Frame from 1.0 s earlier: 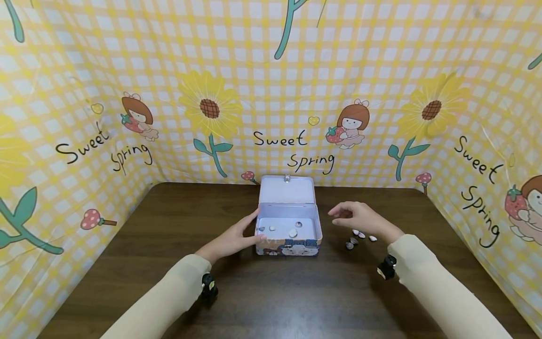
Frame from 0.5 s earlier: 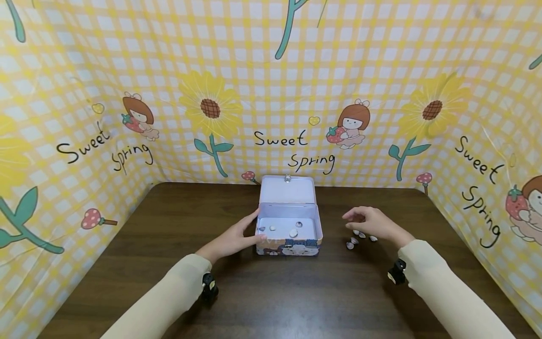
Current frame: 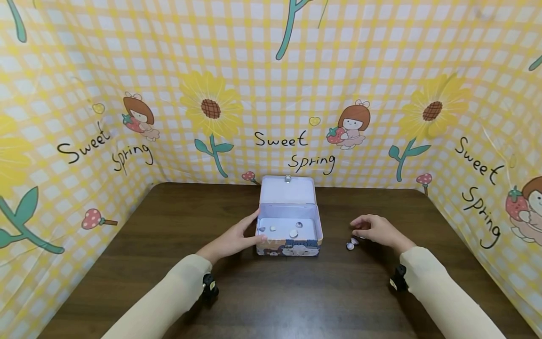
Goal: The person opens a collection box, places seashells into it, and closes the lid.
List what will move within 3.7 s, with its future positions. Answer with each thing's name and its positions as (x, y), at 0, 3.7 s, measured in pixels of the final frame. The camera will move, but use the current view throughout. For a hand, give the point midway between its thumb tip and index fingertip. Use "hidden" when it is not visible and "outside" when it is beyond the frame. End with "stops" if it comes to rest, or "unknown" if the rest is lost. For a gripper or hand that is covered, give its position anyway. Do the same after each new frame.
small white seashell: (355, 233) (311, 208)
right hand: (338, 228) (296, 209)

